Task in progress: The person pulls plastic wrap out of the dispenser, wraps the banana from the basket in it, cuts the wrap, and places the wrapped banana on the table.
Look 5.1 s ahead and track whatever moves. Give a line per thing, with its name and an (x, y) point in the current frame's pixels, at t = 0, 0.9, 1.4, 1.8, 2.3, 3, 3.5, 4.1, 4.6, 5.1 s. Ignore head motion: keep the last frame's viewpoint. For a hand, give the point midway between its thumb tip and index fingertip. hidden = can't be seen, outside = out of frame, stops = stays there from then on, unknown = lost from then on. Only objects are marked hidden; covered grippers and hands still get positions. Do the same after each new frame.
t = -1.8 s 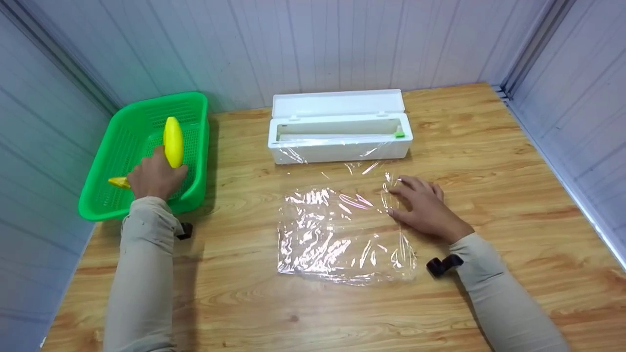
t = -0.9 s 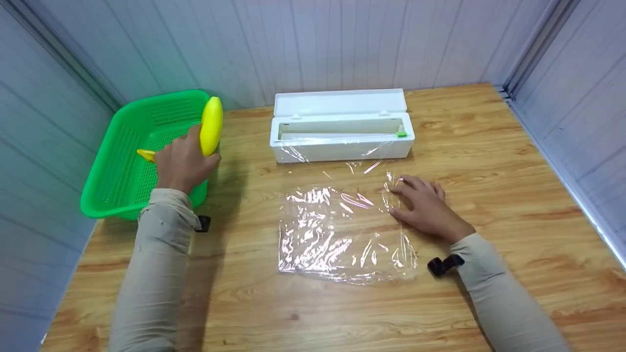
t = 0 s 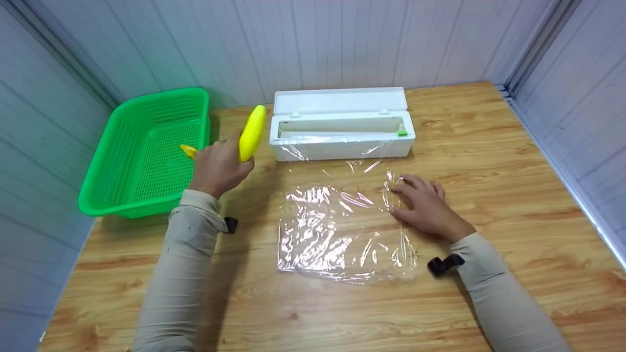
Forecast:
yellow banana bunch: (239, 147) (284, 164) (299, 173) (313, 179) (327, 189) (340, 202) (347, 208) (350, 207) stops
left hand: (244, 145) (289, 161) (304, 170) (315, 175) (330, 187) (341, 204) (347, 208) stops

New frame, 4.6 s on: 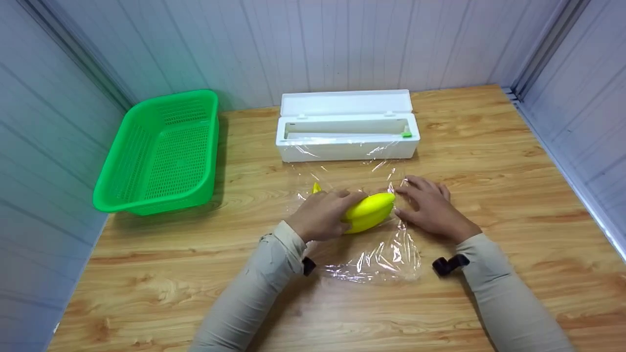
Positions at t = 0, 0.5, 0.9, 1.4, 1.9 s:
left hand: (356, 209) (355, 205) (356, 208) (349, 205) (336, 197)

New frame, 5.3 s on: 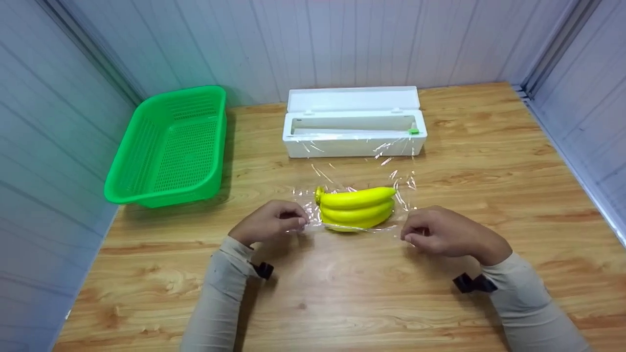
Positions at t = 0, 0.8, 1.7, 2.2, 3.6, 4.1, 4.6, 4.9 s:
clear plastic wrap sheet: (355, 207) (356, 200) (355, 195) stops
left hand: (304, 222) (307, 210) (307, 199) (304, 184) (308, 177) (310, 174) (312, 178) (315, 180)
right hand: (403, 238) (403, 208) (397, 187) (401, 184) (402, 180) (398, 180) (395, 180) (392, 182)

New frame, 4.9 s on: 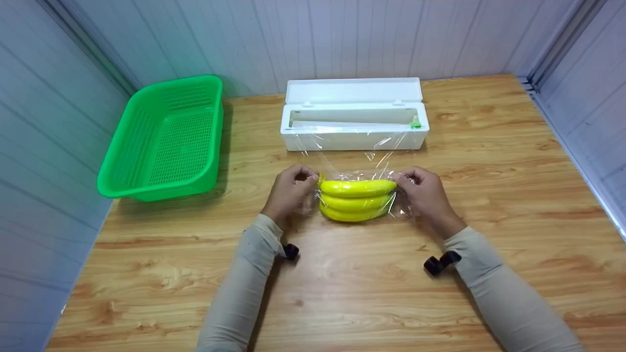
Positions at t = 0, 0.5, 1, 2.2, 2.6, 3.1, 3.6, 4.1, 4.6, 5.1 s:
left hand: (313, 175) (306, 162) (347, 186) stops
right hand: (393, 177) (396, 174) (397, 175) (394, 221) (392, 217) (398, 215) (401, 203) (397, 190) (391, 184) (390, 186)

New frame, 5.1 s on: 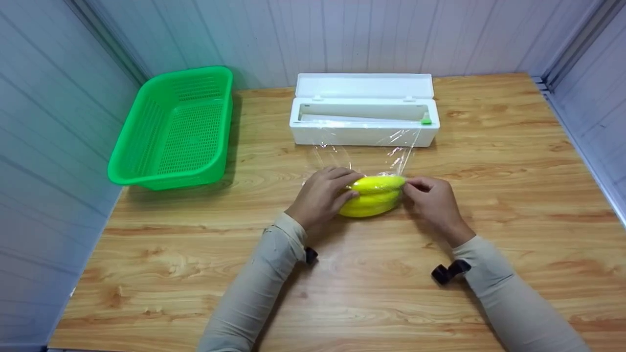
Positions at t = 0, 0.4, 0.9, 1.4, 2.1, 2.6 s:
left hand: (358, 183) (359, 183) (361, 184) (360, 177) (380, 163) (404, 149)
right hand: (399, 183) (396, 179) (398, 176) (410, 163) (429, 122) (426, 119)

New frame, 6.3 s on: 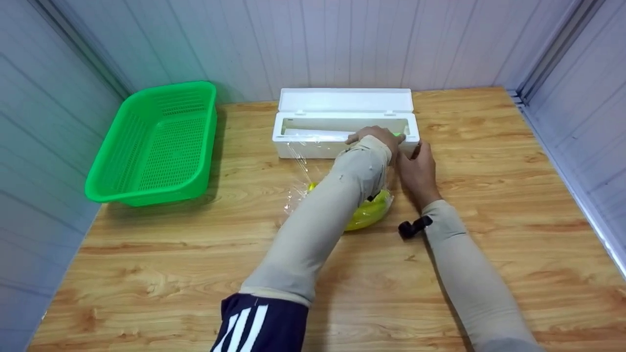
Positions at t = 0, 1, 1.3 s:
left hand: (395, 143) (386, 150) (383, 154)

